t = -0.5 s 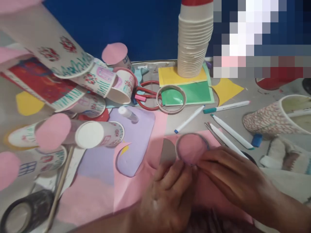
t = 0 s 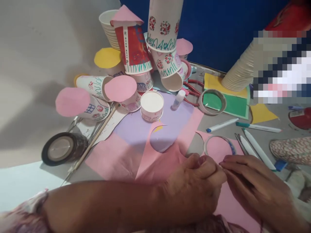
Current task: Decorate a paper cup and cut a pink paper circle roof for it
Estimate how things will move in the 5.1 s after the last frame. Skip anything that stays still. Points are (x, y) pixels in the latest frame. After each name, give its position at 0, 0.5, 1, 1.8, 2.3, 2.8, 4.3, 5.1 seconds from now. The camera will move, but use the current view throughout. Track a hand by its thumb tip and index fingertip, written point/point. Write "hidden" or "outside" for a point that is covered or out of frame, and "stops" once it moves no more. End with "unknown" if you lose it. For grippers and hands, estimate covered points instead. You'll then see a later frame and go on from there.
white marker with pink end: (249, 149) (249, 149) (249, 149) (249, 149) (271, 160) outside (248, 154) (248, 154)
left hand: (217, 190)/(217, 176) (217, 188)/(219, 174) (218, 179)/(226, 171) (214, 179)/(223, 169) (217, 185)/(224, 171) (211, 183)/(222, 172) (204, 173)/(216, 165) (214, 183)/(224, 171)
right hand: (228, 169)/(221, 167) (229, 167)/(219, 167) (231, 168)/(222, 169) (259, 159)/(263, 164) (282, 165)/(260, 148) outside/(295, 157) unknown

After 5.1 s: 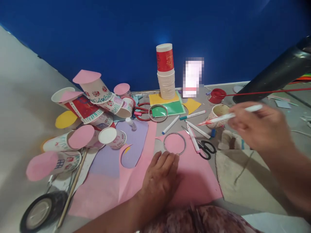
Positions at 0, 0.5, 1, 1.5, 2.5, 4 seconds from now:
white marker with red tip: (231, 116) (183, 140) (180, 138) (187, 137) (176, 139) (261, 112)
left hand: (179, 170)/(180, 158) (179, 170)/(180, 159) (179, 171)/(181, 161) (180, 171)/(181, 161) (179, 172)/(181, 160) (173, 155)/(177, 157)
right hand: (231, 108)/(233, 113) (181, 141)/(178, 141) (178, 140)/(174, 139) (183, 138)/(186, 140) (171, 134)/(179, 141) (260, 112)/(255, 106)

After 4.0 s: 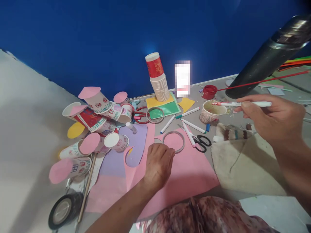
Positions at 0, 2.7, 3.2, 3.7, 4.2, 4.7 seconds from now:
pink paper sheet: (177, 170) hidden hidden (141, 148) (163, 146) (157, 136)
thin gray ring: (173, 142) (121, 171) stops
white marker with red tip: (242, 104) (231, 107) stops
black-handled scissors: (198, 140) (212, 137) (220, 122) (200, 126) (211, 126) (214, 127)
right hand: (241, 104)/(237, 100) (214, 142)/(213, 147) (224, 126)/(210, 132) (189, 134)/(195, 133) (200, 137)/(206, 137) (199, 137)/(199, 135)

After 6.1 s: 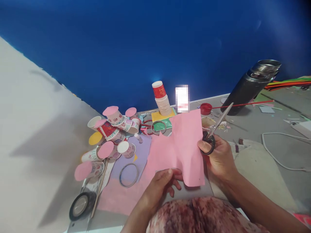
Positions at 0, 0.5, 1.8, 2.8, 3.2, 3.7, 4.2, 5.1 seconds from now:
pink paper sheet: (177, 149) (188, 141) (164, 148) (154, 142) (154, 143) (154, 143) (153, 144) (151, 146)
black-handled scissors: (211, 135) (228, 148) (196, 132) (194, 160) (194, 159) (193, 160) (192, 161) (192, 164)
left hand: (175, 169)/(182, 177) (172, 158)/(167, 147) (149, 161)/(160, 156) (151, 152)/(159, 149) (151, 154)/(159, 151) (149, 154)/(158, 152) (145, 155)/(154, 149) (145, 155)/(146, 151)
right hand: (196, 142)/(200, 142) (207, 155)/(220, 160) (185, 140)/(189, 139) (194, 164)/(194, 177) (188, 164)/(195, 176) (187, 163)/(196, 176) (188, 166)/(196, 176) (189, 173)/(195, 179)

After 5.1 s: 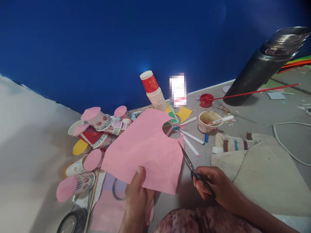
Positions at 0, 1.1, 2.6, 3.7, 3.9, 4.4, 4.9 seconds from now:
black-handled scissors: (194, 172) (195, 174) (197, 175) (197, 177) (197, 177) (197, 179) (195, 179)
left hand: (137, 165)/(139, 157) (143, 167)/(141, 154) (140, 170)/(143, 155) (140, 172)/(141, 155) (141, 172)/(142, 156) (139, 174)/(140, 155) (141, 179)/(144, 157)
right hand: (191, 184)/(199, 189) (192, 188)/(200, 192) (202, 191)/(205, 193) (199, 191)/(206, 195) (200, 192)/(205, 194) (202, 196)/(207, 198) (203, 198)/(205, 199)

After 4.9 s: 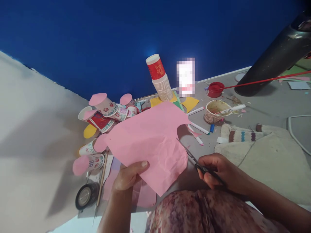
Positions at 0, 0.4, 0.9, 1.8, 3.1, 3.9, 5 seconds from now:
pink paper sheet: (150, 142) (151, 144) (152, 144) (154, 144) (161, 146) (165, 147) hidden
black-handled scissors: (197, 164) (197, 164) (198, 165) (201, 170) (200, 175) (201, 175) (203, 177)
left hand: (146, 161)/(149, 143) (148, 162)/(150, 143) (148, 163)/(152, 147) (144, 161)/(149, 146) (145, 164)/(149, 155) (146, 164)/(149, 153) unknown
right hand: (204, 181)/(206, 181) (204, 181)/(206, 182) (204, 181)/(206, 181) (208, 185)/(212, 187) (213, 190)/(213, 194) (216, 192)/(214, 195) (216, 190)/(218, 193)

